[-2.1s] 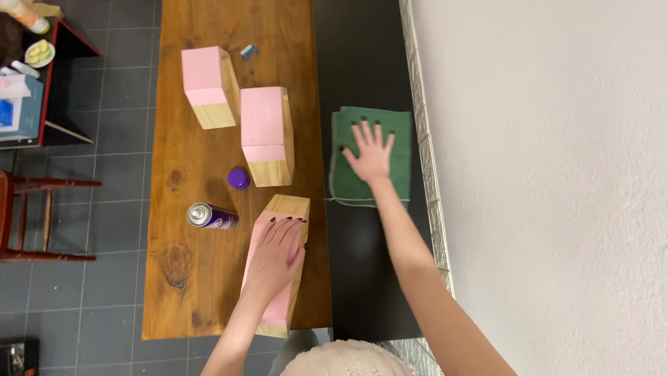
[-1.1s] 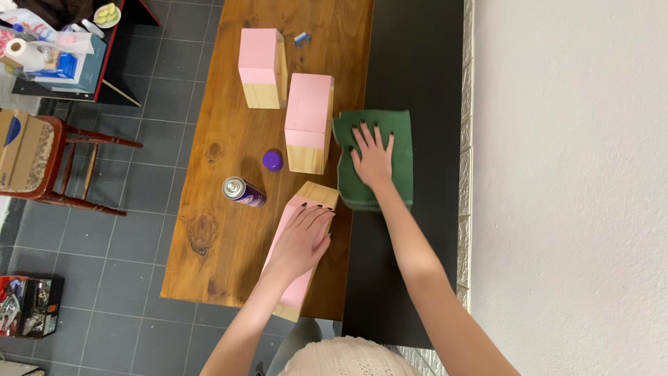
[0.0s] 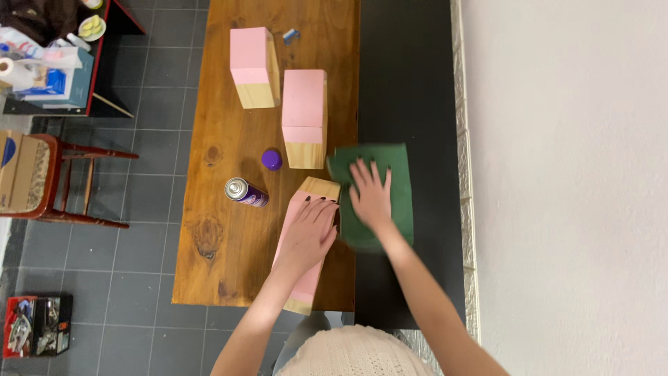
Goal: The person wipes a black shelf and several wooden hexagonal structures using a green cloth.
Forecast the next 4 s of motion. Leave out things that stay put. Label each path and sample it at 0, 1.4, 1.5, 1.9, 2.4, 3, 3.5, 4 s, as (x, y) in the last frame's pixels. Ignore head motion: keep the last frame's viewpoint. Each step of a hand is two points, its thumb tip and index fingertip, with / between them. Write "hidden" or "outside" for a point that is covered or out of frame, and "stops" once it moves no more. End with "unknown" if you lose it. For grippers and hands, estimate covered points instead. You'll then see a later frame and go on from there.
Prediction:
green cloth: (374, 195) (445, 292) (434, 286) (401, 297) (380, 278) (376, 294) (421, 257) (427, 274)
right hand: (351, 184)/(352, 164) (422, 272)/(444, 255) (415, 266)/(439, 251) (371, 297)/(378, 271) (360, 267)/(363, 245) (355, 290)/(353, 266) (408, 237)/(423, 220) (400, 257)/(412, 234)

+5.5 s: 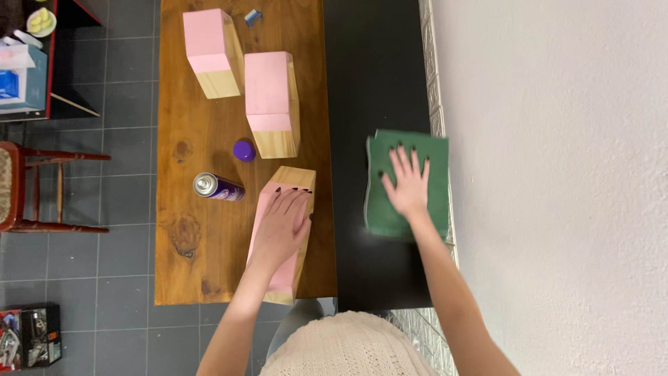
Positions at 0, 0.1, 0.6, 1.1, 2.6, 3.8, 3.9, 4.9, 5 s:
green cloth: (407, 184) (402, 161) (389, 187) (353, 141) (358, 100) (373, 249) (370, 252) (391, 251) (398, 243)
left hand: (309, 219)/(309, 196) (309, 219)/(309, 195) (310, 218)/(311, 193) (310, 216)/(311, 192) (308, 215)/(308, 191) (353, 252)/(352, 234) (353, 251)/(351, 241) (312, 244)/(307, 218) (307, 240)/(297, 212)
right hand: (379, 175)/(386, 153) (376, 150)/(383, 127) (360, 181)/(360, 158) (330, 133)/(335, 109) (335, 92)/(340, 69) (399, 255)/(398, 237) (399, 256)/(398, 240) (365, 251)/(383, 229) (372, 243)/(390, 219)

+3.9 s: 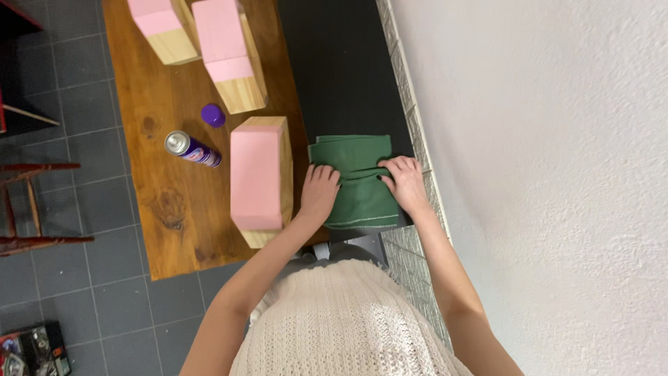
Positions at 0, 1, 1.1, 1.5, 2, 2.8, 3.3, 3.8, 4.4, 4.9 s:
green cloth: (354, 181) (373, 174) (379, 166) (355, 168) (376, 155) (352, 173) (387, 161) (412, 185) (396, 192) (340, 183)
left hand: (338, 184)/(335, 174) (294, 163)/(284, 136) (289, 163)/(273, 135) (290, 161)/(275, 137) (288, 162)/(274, 135) (292, 160)/(280, 134) (291, 161)/(279, 134) (290, 162)/(278, 133) (291, 163)/(278, 134) (288, 163)/(274, 138)
right hand: (382, 179)/(378, 164) (348, 179)/(362, 155) (354, 171)/(368, 144) (324, 170)/(345, 139) (346, 155)/(364, 128) (331, 183)/(333, 158) (364, 163)/(368, 140) (381, 186)/(388, 162) (365, 199)/(366, 173) (318, 192)/(314, 169)

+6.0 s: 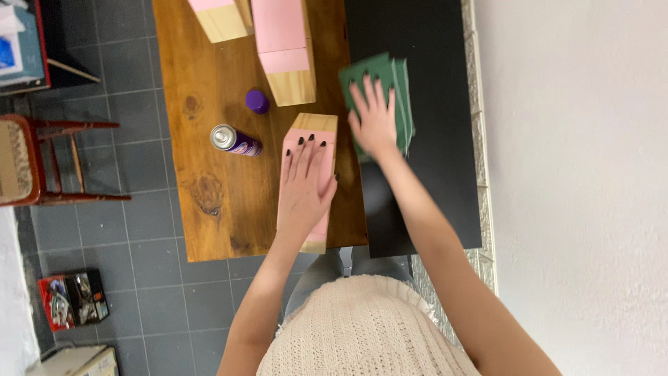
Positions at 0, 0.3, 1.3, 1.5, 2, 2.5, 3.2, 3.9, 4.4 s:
green cloth: (377, 108) (385, 204) (463, 110) (453, 70) (397, 69) (388, 91) (381, 155) (411, 212) (400, 208)
right hand: (351, 112)/(354, 84) (359, 209)/(360, 183) (435, 106)/(441, 80) (422, 65)/(431, 39) (367, 79)/(365, 51) (363, 91)/(371, 62) (353, 162)/(353, 135) (383, 220)/(387, 195) (375, 215)/(384, 188)

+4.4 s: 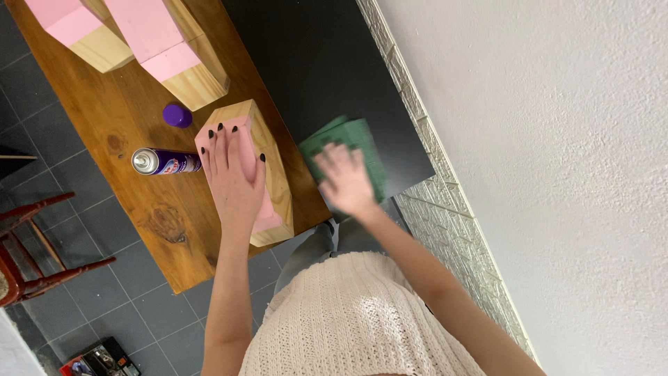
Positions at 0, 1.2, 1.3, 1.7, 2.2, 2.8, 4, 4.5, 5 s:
green cloth: (344, 164) (306, 23) (284, 46) (346, 50) (278, 48) outside (277, 57) outside outside
left hand: (261, 156)/(238, 131) (257, 153)/(233, 125) (256, 152)/(232, 126) (255, 151)/(230, 124) (255, 149)/(230, 125) (249, 150)/(228, 121) (244, 150)/(220, 123) stops
right hand: (324, 180)/(322, 150) (281, 36)/(275, 2) (263, 62)/(252, 29) (318, 65)/(311, 34) (256, 63)/(242, 36) outside (251, 71)/(237, 40) outside outside

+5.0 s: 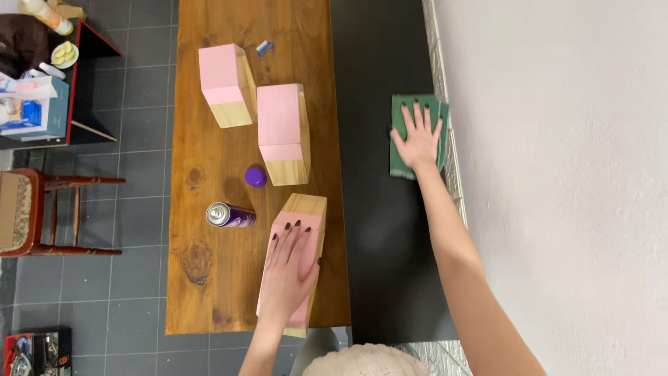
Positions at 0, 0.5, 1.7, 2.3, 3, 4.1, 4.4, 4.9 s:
green cloth: (419, 136) (427, 212) (367, 163) (382, 214) (418, 300) (429, 310) (439, 260) (416, 156)
right hand: (392, 129)/(404, 106) (398, 205)/(407, 179) (340, 166)/(345, 139) (359, 212)/(368, 187) (396, 287)/(415, 267) (392, 307)/(402, 278) (412, 248)/(426, 224) (390, 145)/(405, 125)

